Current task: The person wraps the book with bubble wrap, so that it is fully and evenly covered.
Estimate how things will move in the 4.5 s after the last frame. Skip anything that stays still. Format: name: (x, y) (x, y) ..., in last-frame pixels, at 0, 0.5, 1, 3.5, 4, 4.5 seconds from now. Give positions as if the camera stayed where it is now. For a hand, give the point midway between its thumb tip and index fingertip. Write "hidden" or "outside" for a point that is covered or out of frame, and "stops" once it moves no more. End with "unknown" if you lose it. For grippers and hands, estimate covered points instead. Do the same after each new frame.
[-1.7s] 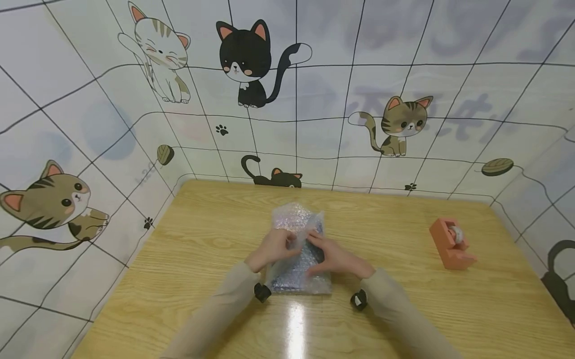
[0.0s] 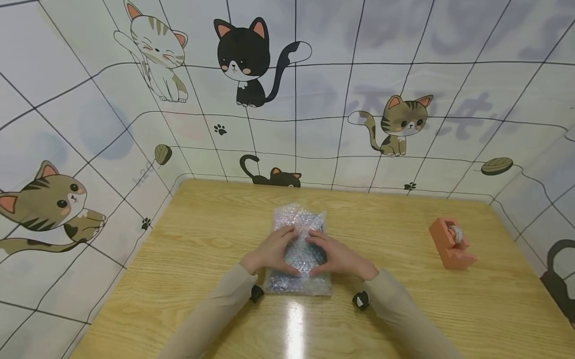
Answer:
right hand: (311, 257) (341, 243) (437, 225) (473, 248) unknown

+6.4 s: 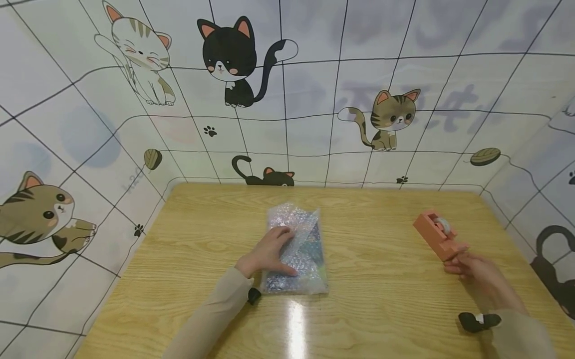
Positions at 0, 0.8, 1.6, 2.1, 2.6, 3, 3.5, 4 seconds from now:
piece of clear tape: (458, 252) (451, 261) (412, 226) (372, 212) (342, 213) (316, 227) (302, 236) (298, 239)
right hand: (455, 258) (459, 259) (418, 228) (379, 217) (346, 216) (322, 227) (308, 240) (306, 245)

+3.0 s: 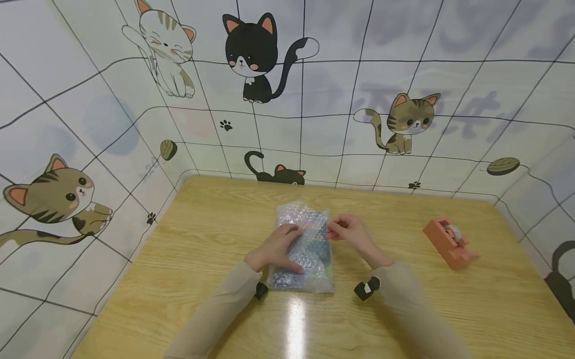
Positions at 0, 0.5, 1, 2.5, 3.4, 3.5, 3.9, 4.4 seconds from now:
piece of clear tape: (326, 226) (311, 235) (308, 237) (308, 243) stops
right hand: (332, 226) (318, 239) (316, 244) (313, 251) (315, 254) (316, 255) (318, 258) unknown

